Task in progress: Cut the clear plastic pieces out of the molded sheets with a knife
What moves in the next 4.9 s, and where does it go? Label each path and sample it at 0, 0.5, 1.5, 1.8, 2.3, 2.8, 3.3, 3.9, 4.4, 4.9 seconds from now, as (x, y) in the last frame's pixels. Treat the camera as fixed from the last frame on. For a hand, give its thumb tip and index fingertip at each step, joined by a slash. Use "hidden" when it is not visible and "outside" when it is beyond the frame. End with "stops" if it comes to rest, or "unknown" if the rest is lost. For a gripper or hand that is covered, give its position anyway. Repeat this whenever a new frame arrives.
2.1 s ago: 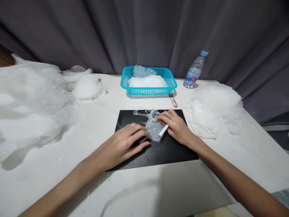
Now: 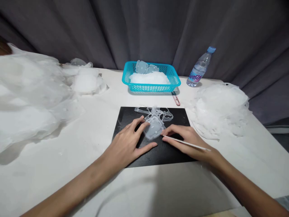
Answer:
white craft knife: (186, 143) (182, 141) (180, 132) (178, 136) (182, 145) (175, 143) (163, 139) (181, 128) (172, 135) (175, 136)
small clear plastic piece: (154, 128) (148, 128) (144, 131) (142, 130) (141, 130) (140, 129) (138, 129) (138, 129) (145, 131) (147, 130)
left hand: (155, 144)/(149, 125) (145, 139)/(148, 125) (140, 149)/(139, 140) (142, 147)/(134, 139) (136, 141)/(136, 132) (133, 154)/(142, 144) (133, 155)/(140, 145) (133, 153)/(144, 142) (136, 145)/(146, 136) (135, 154)/(147, 142)
right hand: (164, 139)/(162, 138) (163, 135)/(162, 135) (159, 126)/(157, 124) (160, 130)/(159, 129) (162, 136)/(162, 135) (153, 139)/(151, 138) (146, 143)/(144, 143) (161, 122)/(162, 122) (157, 127)/(154, 124) (158, 127)/(156, 126)

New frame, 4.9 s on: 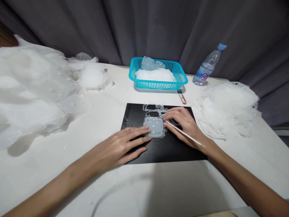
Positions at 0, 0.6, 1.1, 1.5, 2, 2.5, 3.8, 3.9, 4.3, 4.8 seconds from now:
white craft knife: (184, 133) (185, 132) (193, 128) (187, 141) (183, 149) (183, 151) (185, 150) (184, 151) (182, 156) (184, 157)
left hand: (143, 149)/(154, 138) (147, 152)/(158, 139) (145, 147)/(154, 140) (145, 153)/(156, 144) (146, 155)/(157, 144) (149, 157)/(157, 144) (153, 156)/(153, 148) (154, 157)/(154, 148) (155, 157)/(154, 149) (153, 160)/(155, 148)
right hand: (166, 124)/(163, 122) (165, 124)/(164, 125) (172, 116)/(172, 116) (164, 136)/(163, 135) (161, 149)/(159, 146) (162, 149)/(159, 147) (163, 149)/(159, 147) (162, 149)/(158, 148) (159, 148)/(158, 148) (161, 147)/(159, 147)

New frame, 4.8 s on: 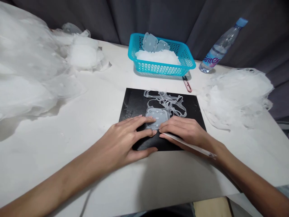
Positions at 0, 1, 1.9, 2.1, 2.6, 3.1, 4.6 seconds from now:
white craft knife: (188, 145) (179, 150) (198, 142) (211, 138) (184, 132) (171, 137) (157, 125)
small clear plastic piece: (157, 118) (153, 117) (149, 128) (148, 122) (151, 120) (146, 119) (147, 131)
stringy plastic trimmings: (167, 102) (167, 102) (167, 102) (167, 102) (167, 102) (167, 102) (159, 133)
left hand: (154, 149)/(155, 136) (154, 128)/(152, 134) (153, 120)/(151, 118) (150, 115)/(146, 112) (153, 116)/(148, 109) (157, 122)/(150, 117) (146, 129)/(148, 138)
right hand: (163, 135)/(161, 135) (158, 131)/(153, 127) (164, 137)/(150, 131) (189, 107)/(170, 109) (161, 124)/(159, 108) (163, 121)/(159, 106) (149, 112)/(153, 117)

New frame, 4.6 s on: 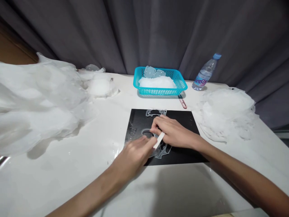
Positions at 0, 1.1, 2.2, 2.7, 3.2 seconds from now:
white craft knife: (159, 140) (164, 131) (163, 134) (167, 132) (166, 129)
small clear plastic piece: (151, 146) (150, 141) (154, 142) (154, 143) (152, 139)
stringy plastic trimmings: (161, 146) (165, 140) (165, 143) (169, 144) (172, 141)
left hand: (150, 144)/(151, 151) (150, 137)/(151, 136) (151, 142)/(158, 139) (153, 141)/(157, 141) (153, 137)/(152, 136)
right hand: (152, 129)/(155, 133) (161, 133)/(157, 137) (160, 137)/(161, 139) (162, 139)/(163, 141) (160, 132)/(161, 134)

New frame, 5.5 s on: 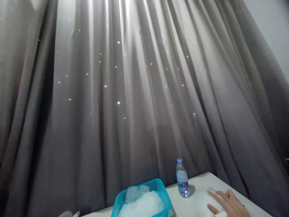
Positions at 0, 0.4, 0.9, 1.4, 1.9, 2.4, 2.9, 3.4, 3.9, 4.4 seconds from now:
white craft knife: hidden hidden outside outside outside outside outside outside outside (190, 215)

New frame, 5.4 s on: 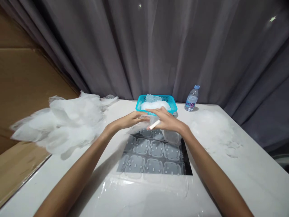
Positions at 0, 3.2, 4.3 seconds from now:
white craft knife: (155, 124) (201, 175) (190, 144)
left hand: (149, 118)/(147, 122) (127, 182)/(127, 173) (152, 123)/(151, 123)
right hand: (150, 127)/(147, 112) (192, 173)/(183, 179) (179, 125)/(183, 124)

